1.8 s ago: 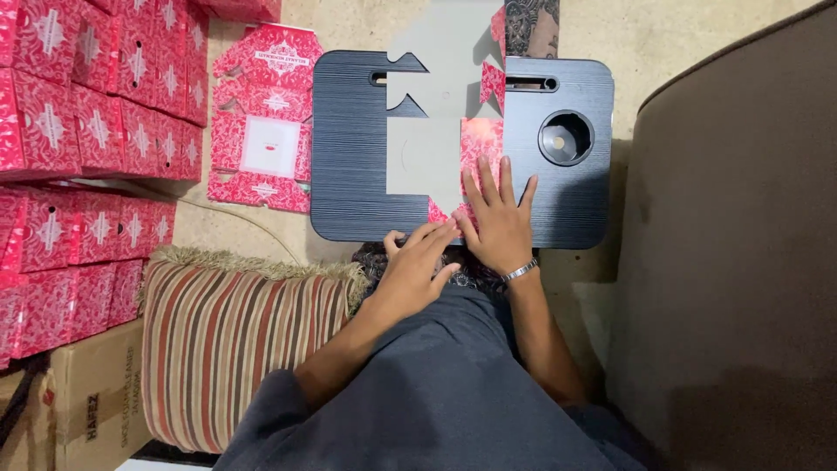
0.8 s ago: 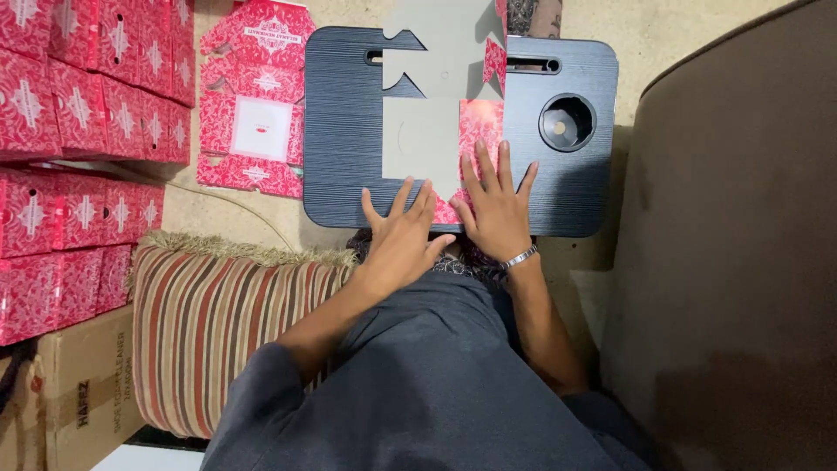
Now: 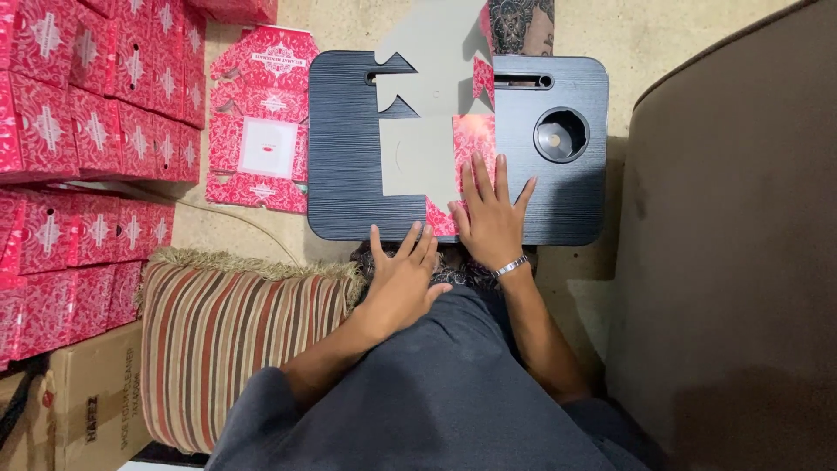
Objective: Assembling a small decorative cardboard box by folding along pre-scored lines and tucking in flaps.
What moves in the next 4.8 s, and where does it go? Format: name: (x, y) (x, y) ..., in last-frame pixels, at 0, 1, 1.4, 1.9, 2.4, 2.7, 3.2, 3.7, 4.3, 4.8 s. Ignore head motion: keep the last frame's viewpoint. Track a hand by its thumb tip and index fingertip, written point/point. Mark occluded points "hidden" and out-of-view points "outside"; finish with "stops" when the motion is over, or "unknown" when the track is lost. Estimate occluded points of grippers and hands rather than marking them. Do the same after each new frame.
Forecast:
left hand: (452, 286)/(436, 242) (420, 214)/(383, 159) (455, 236)/(445, 181) (445, 246)/(426, 201) (445, 237)/(424, 193) (441, 226)/(423, 186) (448, 203)/(426, 163) (447, 174)/(430, 137) (449, 161)/(436, 121) (447, 202)/(431, 163)
right hand: (452, 201)/(463, 165) (449, 215)/(449, 164) stops

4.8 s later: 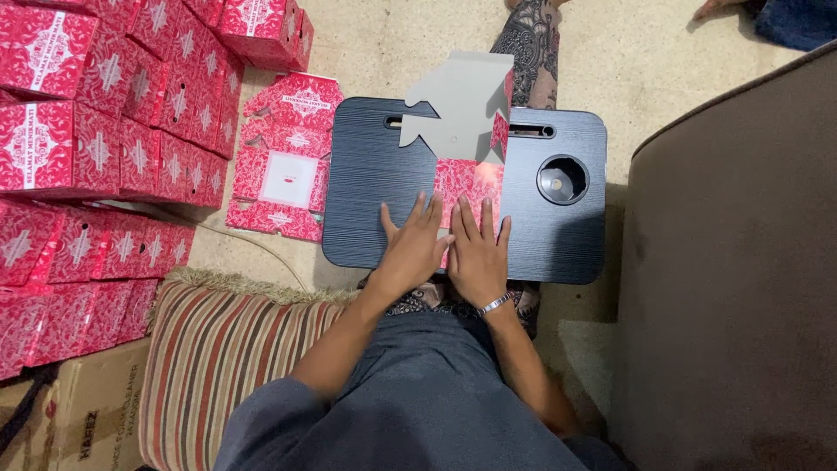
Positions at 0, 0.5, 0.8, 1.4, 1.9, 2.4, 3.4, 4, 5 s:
pink patterned cardboard box: (468, 174) (468, 174) (468, 177) (464, 178) (467, 169) (459, 214) (455, 219) (453, 220) (459, 227)
left hand: (453, 237)/(440, 200) (447, 276)/(432, 237) (425, 240)/(398, 193) (423, 150)/(395, 112) (425, 109)/(425, 83) (417, 177)/(410, 154) (440, 227)/(443, 203) (438, 240)/(434, 220) (431, 208)/(392, 143)
right hand: (452, 242)/(453, 207) (453, 244)/(452, 206) (452, 253)/(440, 215) (430, 283)/(428, 230) (448, 257)/(438, 237) (434, 335)/(435, 292) (437, 243)/(448, 185) (434, 243)/(431, 202) (434, 243)/(437, 207)

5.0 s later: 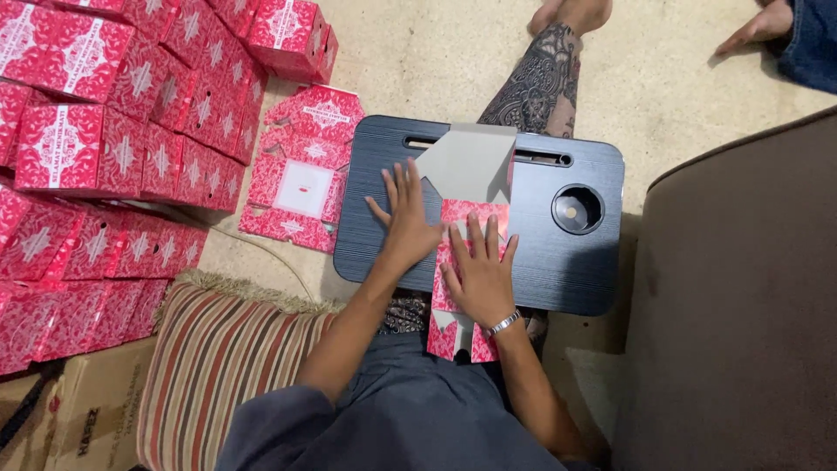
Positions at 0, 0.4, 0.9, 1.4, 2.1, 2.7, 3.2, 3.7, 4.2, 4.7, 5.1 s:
pink patterned cardboard box: (471, 249) (461, 264) (455, 264) (453, 266) (451, 263) (453, 264) (453, 254) (427, 211) (436, 219) (457, 216) (452, 212)
left hand: (444, 228)/(410, 161) (420, 197)/(410, 163) (429, 210)/(401, 170) (449, 238)/(451, 202) (440, 238)/(427, 201) (451, 186)/(438, 153) (452, 240)/(441, 189) (409, 209)/(369, 167) (424, 241)/(417, 211) (454, 248)/(452, 244) (455, 239)/(447, 246)
right hand: (444, 263)/(450, 227) (453, 257)/(445, 245) (453, 249)/(485, 209) (452, 245)/(451, 205) (452, 243)/(451, 207) (453, 243)/(450, 208) (449, 229)/(441, 194) (553, 253)/(542, 222) (500, 297)/(513, 297) (516, 265)/(522, 274) (511, 251)/(517, 253)

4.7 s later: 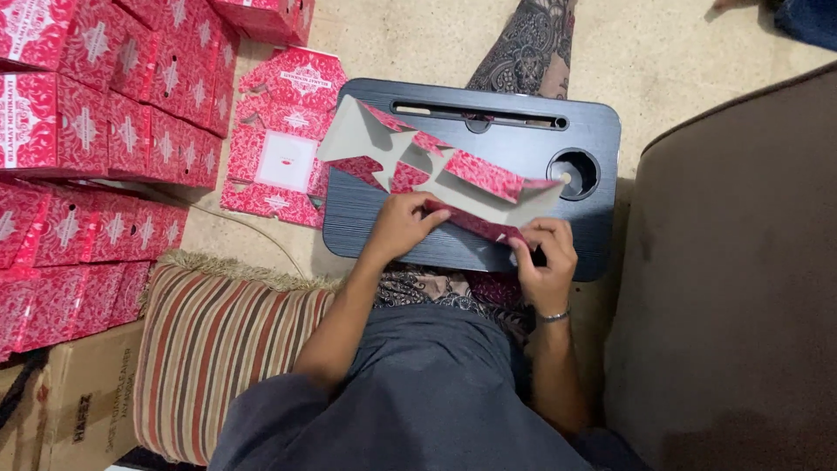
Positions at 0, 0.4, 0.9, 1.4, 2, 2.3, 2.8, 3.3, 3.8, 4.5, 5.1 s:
pink patterned cardboard box: (451, 183) (446, 179) (439, 173) (426, 167) (442, 160) (456, 157) (459, 153) (474, 152) (482, 153) (460, 148) (446, 131)
left hand: (448, 217)/(446, 213) (449, 207)/(441, 215) (450, 216)/(446, 216) (451, 209)/(445, 211) (405, 190)/(378, 163) (442, 199)/(444, 179) (451, 190)/(451, 168) (451, 192)/(466, 175) (470, 209)/(469, 176) (421, 185)/(405, 163) (436, 181)/(426, 180)
right hand: (513, 232)/(519, 240) (508, 218)/(514, 220) (499, 212)/(496, 200) (477, 211)/(476, 200) (495, 194)/(496, 196) (485, 197)/(487, 198) (476, 200)/(479, 201) (474, 201)/(477, 200) (466, 217)/(466, 202) (474, 226)/(486, 197) (456, 203)/(452, 183)

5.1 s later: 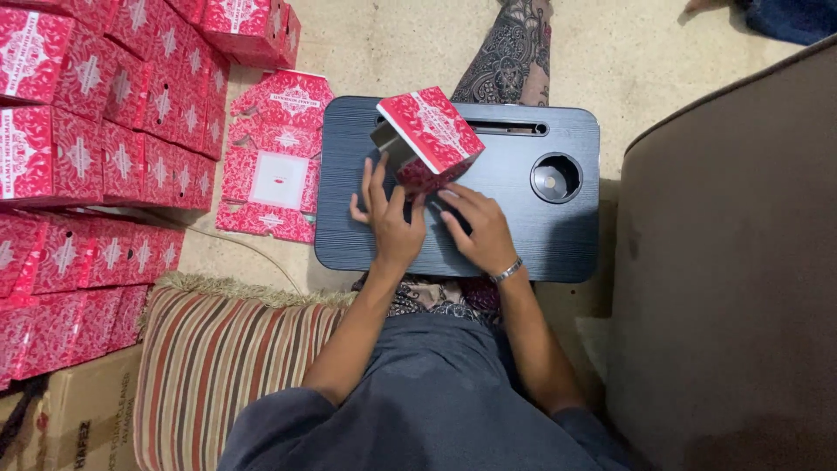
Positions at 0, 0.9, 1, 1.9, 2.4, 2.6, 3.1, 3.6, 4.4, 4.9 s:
pink patterned cardboard box: (429, 144) (466, 147) (471, 147) (479, 147) (471, 150) (473, 152) (464, 194) (455, 205) (444, 197) (460, 223)
left hand: (422, 192)/(413, 192) (455, 193)/(444, 176) (451, 187)/(439, 153) (465, 197)/(459, 196) (464, 196)/(462, 175) (470, 222)/(458, 208) (436, 232)/(418, 229) (453, 239)/(449, 217) (475, 277)/(485, 250) (437, 231)/(409, 191)
right hand: (442, 212)/(437, 194) (477, 186)/(475, 174) (478, 184)/(477, 175) (490, 184)/(483, 178) (485, 191)/(470, 187) (483, 191)/(470, 189) (481, 222)/(471, 216) (476, 232)/(461, 222) (478, 211)/(482, 213) (475, 251)/(521, 227)

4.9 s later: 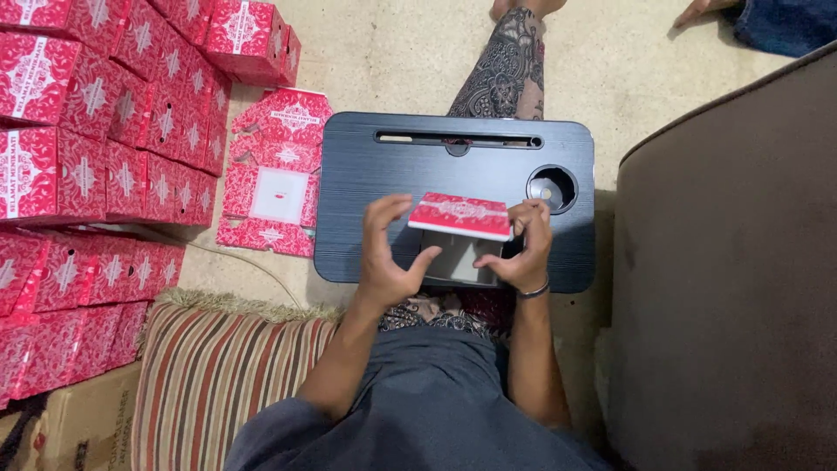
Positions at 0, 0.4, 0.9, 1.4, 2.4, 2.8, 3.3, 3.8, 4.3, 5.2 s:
pink patterned cardboard box: (459, 235) (458, 255) (442, 312) (438, 326) (438, 345) (435, 353) (436, 353) (437, 341) (460, 226) (458, 221)
left hand: (436, 244)/(408, 205) (427, 229)/(426, 224) (395, 275)/(423, 298) (442, 287)/(449, 292) (443, 319)/(437, 314) (436, 341)/(412, 337) (426, 342)/(398, 340) (421, 318)/(396, 312) (443, 180)/(418, 182) (414, 206)/(409, 200)
right hand: (474, 263)/(520, 239) (494, 263)/(501, 225) (531, 319)/(547, 304) (488, 305)/(485, 294) (462, 331)/(473, 332) (461, 351)/(477, 348) (460, 345)/(489, 349) (489, 311)/(512, 314) (501, 178)/(508, 183) (498, 245)/(518, 222)

